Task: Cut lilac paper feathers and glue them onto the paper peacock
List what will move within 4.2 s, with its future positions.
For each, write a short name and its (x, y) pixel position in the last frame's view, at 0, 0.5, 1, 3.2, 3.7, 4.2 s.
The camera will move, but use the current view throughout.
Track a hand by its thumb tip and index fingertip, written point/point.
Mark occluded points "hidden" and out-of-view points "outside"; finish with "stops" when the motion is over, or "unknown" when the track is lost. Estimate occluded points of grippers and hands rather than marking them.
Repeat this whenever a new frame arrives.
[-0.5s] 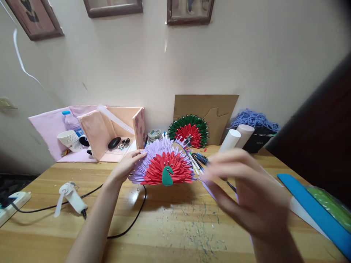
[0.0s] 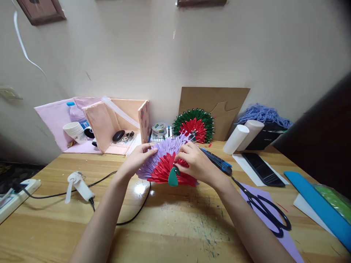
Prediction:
red and lilac paper peacock: (169, 162) (171, 162) (165, 158) (178, 179) stops
left hand: (160, 149)/(161, 150) (160, 149)/(160, 152) (152, 147)/(152, 149) unknown
right hand: (177, 162)/(177, 163) (178, 160)/(178, 162) (198, 140)/(201, 142) unknown

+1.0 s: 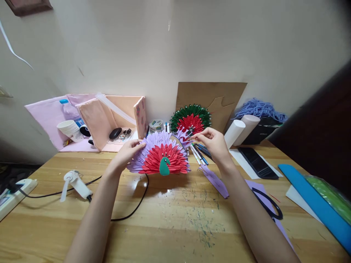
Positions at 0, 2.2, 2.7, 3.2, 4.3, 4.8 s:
red and lilac paper peacock: (162, 155) (172, 174) stops
folded lilac paper strip: (214, 181) (214, 181) (214, 181) (214, 181) (233, 177) (234, 184)

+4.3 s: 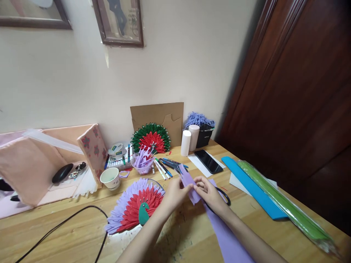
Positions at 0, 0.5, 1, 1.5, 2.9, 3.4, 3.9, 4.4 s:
black scissors: (222, 196) (222, 196) (222, 196) (222, 196) (206, 183) (207, 185) (210, 183) (205, 184)
folded lilac paper strip: (190, 186) (190, 193) (189, 193) (186, 194) (173, 177) (186, 208) (183, 187) (182, 180)
left hand: (193, 184)/(193, 185) (192, 187)/(192, 192) (190, 190)/(191, 185) (191, 188)/(190, 188) (170, 169)/(168, 168) (192, 198)/(187, 200) (185, 186)/(181, 189) (183, 184)/(184, 187)
right hand: (193, 185)/(193, 183) (193, 190)/(189, 191) (192, 189)/(191, 198) (189, 192)/(188, 191) (201, 185)/(204, 188) (195, 188)/(197, 189) (195, 184)/(202, 184) (205, 175)/(196, 188)

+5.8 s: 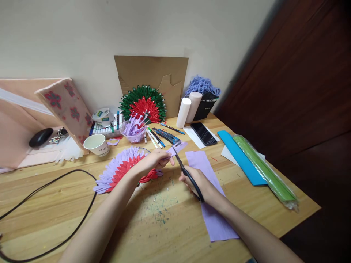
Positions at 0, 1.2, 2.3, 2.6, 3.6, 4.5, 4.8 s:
black scissors: (185, 172) (218, 145) (204, 152) (200, 156) (200, 154) (186, 166) (188, 166)
folded lilac paper strip: (174, 150) (179, 151) (184, 150) (180, 151) (179, 148) (168, 139) (170, 141)
left hand: (174, 154)/(172, 164) (176, 151)/(177, 155) (188, 153)/(184, 153) (190, 151)/(185, 150) (187, 143)/(182, 144) (173, 135)/(170, 136) (176, 137)/(172, 138)
right hand: (176, 177)/(182, 180) (207, 142)/(208, 146) (193, 150)/(195, 153) (189, 154)/(191, 155) (199, 150)/(191, 156) (203, 168)/(178, 174) (204, 167)/(181, 174)

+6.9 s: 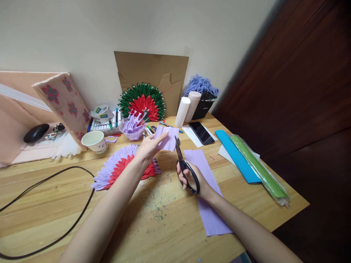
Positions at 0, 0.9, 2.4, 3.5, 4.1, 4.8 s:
folded lilac paper strip: (167, 138) (168, 134) (176, 142) (178, 144) (184, 147) (176, 149)
left hand: (169, 133)/(168, 134) (168, 136)/(158, 128) (172, 134)/(168, 142) (175, 143)/(174, 149) (175, 146)/(174, 150) (170, 138)/(168, 139)
right hand: (183, 168)/(178, 172) (194, 167)/(175, 175) (188, 169)/(179, 173) (188, 166)/(178, 172) (192, 166)/(177, 173) (185, 165)/(178, 172)

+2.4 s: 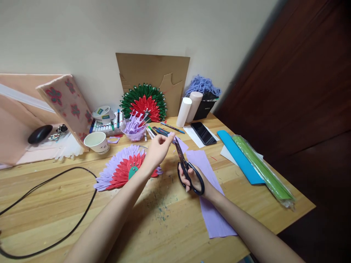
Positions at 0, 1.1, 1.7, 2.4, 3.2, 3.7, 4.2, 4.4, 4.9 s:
black scissors: (185, 166) (187, 166) (187, 166) (186, 166) (192, 158) (198, 165) stops
folded lilac paper strip: (178, 142) (180, 145) (186, 148) (178, 150) (173, 153) hidden hidden hidden hidden
small lilac paper feather: hidden hidden hidden (173, 138) (176, 139) (191, 151) (188, 153) (187, 153) (184, 157)
left hand: (174, 134)/(170, 142) (177, 144)/(176, 149) (177, 147)/(175, 151) (171, 139)/(170, 139) (177, 139)/(177, 137) (193, 152)/(191, 149) (190, 153)/(188, 153) (188, 154)/(187, 155) (185, 158)/(183, 165)
right hand: (190, 170)/(181, 174) (190, 167)/(180, 173) (194, 167)/(179, 173) (187, 166)/(180, 172) (192, 162)/(196, 162) (196, 153)/(193, 151) (192, 156)/(189, 154) (190, 156)/(188, 155) (188, 159)/(185, 161)

